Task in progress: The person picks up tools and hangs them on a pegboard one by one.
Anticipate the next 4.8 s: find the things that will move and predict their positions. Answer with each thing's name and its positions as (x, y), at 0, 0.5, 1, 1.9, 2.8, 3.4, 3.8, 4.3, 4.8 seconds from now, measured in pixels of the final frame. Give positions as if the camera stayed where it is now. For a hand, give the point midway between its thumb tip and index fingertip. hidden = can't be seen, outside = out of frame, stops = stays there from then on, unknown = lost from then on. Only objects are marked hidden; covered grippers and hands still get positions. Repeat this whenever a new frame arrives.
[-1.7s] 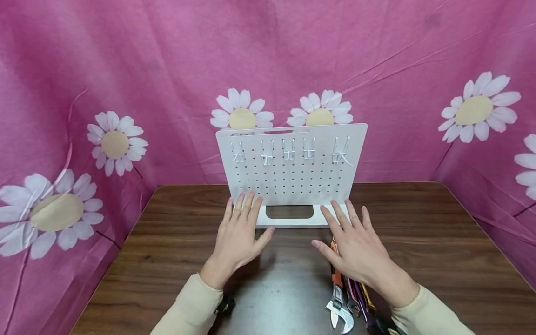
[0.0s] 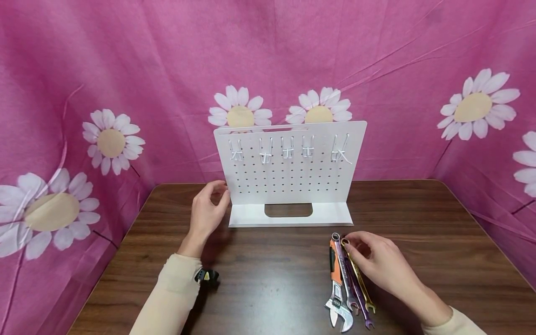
silver combination wrench: (343, 271) (343, 271) (343, 271) (346, 272) (333, 252) (310, 236) (296, 229) (282, 221) (272, 215)
left hand: (230, 188) (224, 182) (231, 179) stops
right hand: (353, 245) (350, 257) (347, 264) (349, 265) (337, 245) (315, 231) (302, 223) (287, 216) (276, 210)

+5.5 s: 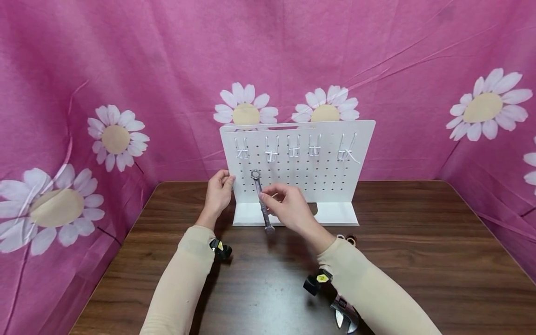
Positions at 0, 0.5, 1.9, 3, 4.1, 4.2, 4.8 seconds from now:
silver combination wrench: (262, 201) (250, 194) (241, 187) (245, 173) stops
right hand: (264, 197) (251, 187) (243, 178) (251, 171) (272, 192) (275, 195) (302, 210)

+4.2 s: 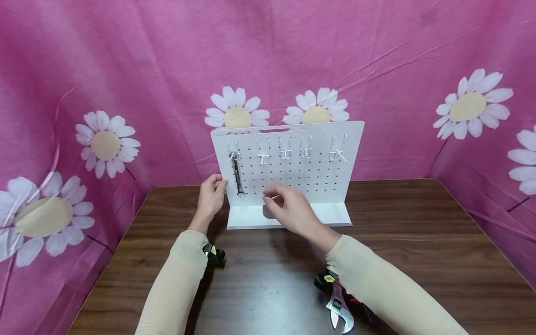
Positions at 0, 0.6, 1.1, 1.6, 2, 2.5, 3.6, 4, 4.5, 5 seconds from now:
gold combination wrench: (358, 276) (358, 276) (358, 276) (358, 276) (358, 276) (358, 276) (358, 275) (359, 275) (364, 269) (361, 257)
right hand: (268, 197) (295, 211) (316, 215) (333, 227) (344, 238) (357, 250) (361, 274) (363, 275) (367, 267) (366, 252)

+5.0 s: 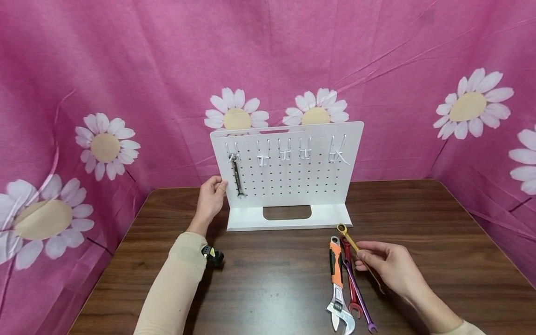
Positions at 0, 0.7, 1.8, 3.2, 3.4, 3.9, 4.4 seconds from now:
gold combination wrench: (362, 259) (346, 248) (311, 234) (281, 210) (277, 206) (270, 198) (266, 197)
right hand: (366, 253) (349, 245) (314, 229) (285, 206) (281, 202) (272, 195) (268, 193)

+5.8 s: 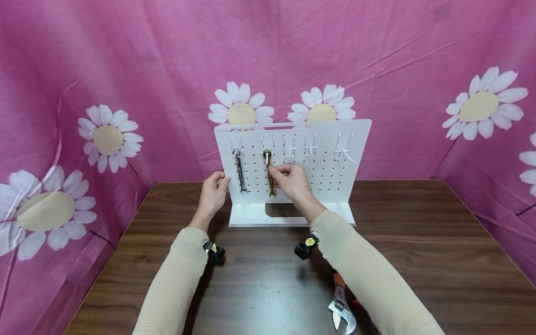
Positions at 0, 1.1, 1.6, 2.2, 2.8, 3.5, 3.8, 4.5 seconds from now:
right hand: (274, 171) (295, 186) (302, 196) (315, 206) (332, 219) (347, 240) (354, 250) (363, 268)

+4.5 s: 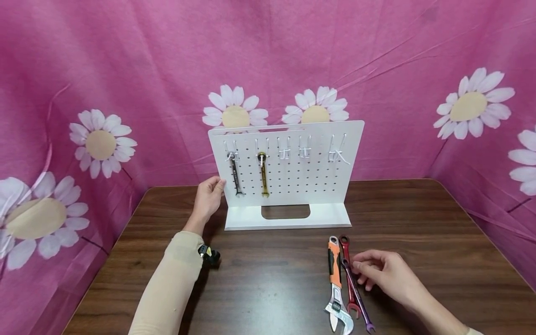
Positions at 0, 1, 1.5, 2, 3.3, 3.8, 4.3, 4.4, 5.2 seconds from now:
purple combination wrench: (358, 295) (361, 295) (363, 286) (357, 268) (324, 227) (315, 217) (305, 203) (303, 200) (292, 189)
right hand: (359, 268) (360, 287) (362, 276) (360, 257) (329, 218) (319, 208) (309, 195) (307, 194) (296, 178)

